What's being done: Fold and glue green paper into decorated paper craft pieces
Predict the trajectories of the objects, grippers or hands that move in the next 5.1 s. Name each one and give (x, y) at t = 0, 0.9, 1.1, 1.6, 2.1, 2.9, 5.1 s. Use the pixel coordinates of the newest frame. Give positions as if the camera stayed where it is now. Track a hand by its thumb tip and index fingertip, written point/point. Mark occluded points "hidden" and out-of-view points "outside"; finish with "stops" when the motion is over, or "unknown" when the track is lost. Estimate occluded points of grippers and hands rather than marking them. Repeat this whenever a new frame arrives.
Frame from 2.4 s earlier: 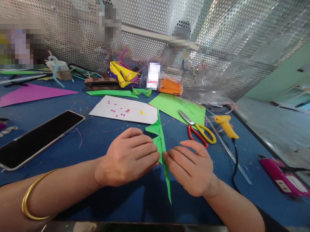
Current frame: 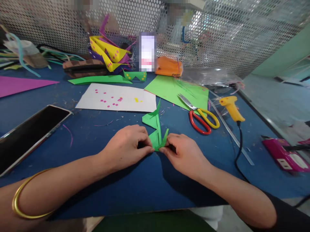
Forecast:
left hand: (151, 147)/(149, 150) (152, 147)/(147, 147) (152, 144)/(145, 147) (152, 148)/(145, 145) (154, 144)/(147, 144) (154, 145)/(148, 142) (159, 151)/(151, 146)
right hand: (162, 148)/(167, 153) (160, 147)/(167, 147) (161, 147)/(166, 147) (159, 147)/(166, 146) stops

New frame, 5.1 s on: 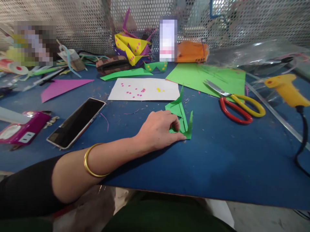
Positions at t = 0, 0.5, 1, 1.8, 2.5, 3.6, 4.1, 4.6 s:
left hand: (184, 137)/(175, 132) (184, 137)/(175, 132) (182, 137)/(175, 132) (177, 135)/(174, 131) (181, 132)/(174, 131) (176, 136)/(173, 130) stops

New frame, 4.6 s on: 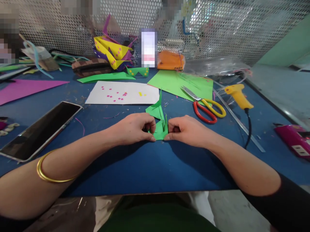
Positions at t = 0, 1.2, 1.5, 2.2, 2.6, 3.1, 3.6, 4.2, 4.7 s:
green folded paper glasses: (159, 120) (159, 121) (154, 121) (144, 107) (158, 120) (164, 116) (161, 107) (160, 103) (167, 97)
left hand: (154, 139)/(152, 134) (161, 149)/(148, 151) (150, 113)/(143, 118) (157, 114)/(146, 129) (165, 127)/(155, 137) (148, 106)/(158, 122) (150, 108)/(150, 110) (147, 107)/(149, 106) (140, 98)/(139, 97)
right hand: (164, 138)/(173, 136) (164, 138)/(171, 135) (167, 133)/(171, 133) (170, 122)/(166, 119) (173, 119)/(164, 109) (177, 114)/(173, 115) (202, 93)/(193, 92) (182, 106)/(179, 100) (191, 101)/(186, 96)

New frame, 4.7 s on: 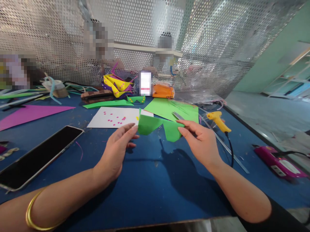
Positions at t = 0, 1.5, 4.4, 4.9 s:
green folded paper glasses: (161, 124) (163, 128) hidden (117, 111)
left hand: (140, 126)/(138, 123) (145, 127)/(145, 136) unknown
right hand: (180, 128)/(176, 123) (180, 127)/(180, 116) (148, 123)/(138, 118) (159, 114)/(159, 112)

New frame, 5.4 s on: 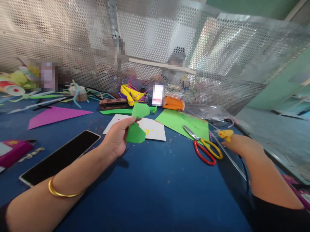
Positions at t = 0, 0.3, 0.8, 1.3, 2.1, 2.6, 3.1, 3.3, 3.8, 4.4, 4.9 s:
green folded paper glasses: (138, 122) (139, 124) (141, 127) (144, 131) (143, 131) (150, 136) (148, 137) (144, 133) stops
yellow hot glue gun: (227, 135) (226, 135) (225, 124) (192, 134) (172, 113) (184, 124) (181, 130) (176, 140) (170, 145) stops
left hand: (137, 119)/(140, 119) (139, 121)/(141, 121) (144, 124)/(143, 125) (149, 126)/(146, 128) (147, 126)/(144, 130) (157, 133)/(150, 141) (153, 131)/(152, 137) (148, 128)/(147, 134) (147, 126)/(147, 130) stops
right hand: (224, 141)/(233, 142) (221, 141)/(226, 143) (220, 130)/(219, 129) (185, 138)/(182, 138) (162, 115)/(163, 117) (169, 130)/(174, 126) (168, 134)/(170, 131) (165, 143)/(168, 137) (163, 146)/(167, 145) stops

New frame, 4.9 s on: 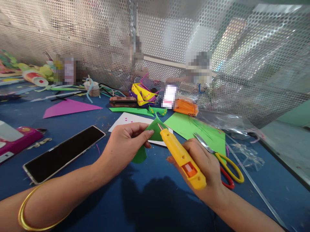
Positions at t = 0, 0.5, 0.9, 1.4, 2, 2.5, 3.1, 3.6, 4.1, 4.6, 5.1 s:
green folded paper glasses: (150, 139) (151, 139) (151, 139) (151, 139) (151, 138) (151, 139) (149, 137) (150, 138) (151, 139) (147, 136) (142, 132)
yellow hot glue gun: (182, 158) (182, 158) (182, 158) (182, 158) (181, 159) (183, 162) (181, 142) (191, 153) (251, 147) (255, 153) (265, 165)
left hand: (157, 130)/(155, 136) (157, 131)/(156, 136) (157, 130)/(156, 135) (156, 130)/(156, 135) (157, 130)/(156, 134) (156, 131)/(154, 136) (156, 129)/(152, 135) (157, 130)/(154, 134) (160, 133)/(153, 133) (156, 128)/(150, 128) (152, 122)/(148, 121)
right hand: (171, 156)/(180, 158) (170, 156)/(179, 158) (170, 157)/(180, 158) (171, 156)/(178, 157) (170, 158)/(179, 159) (171, 158)/(179, 159) (185, 152)/(187, 149) (188, 162)/(200, 159) (235, 145)/(256, 154) (241, 148)/(261, 159) (168, 137)/(168, 139)

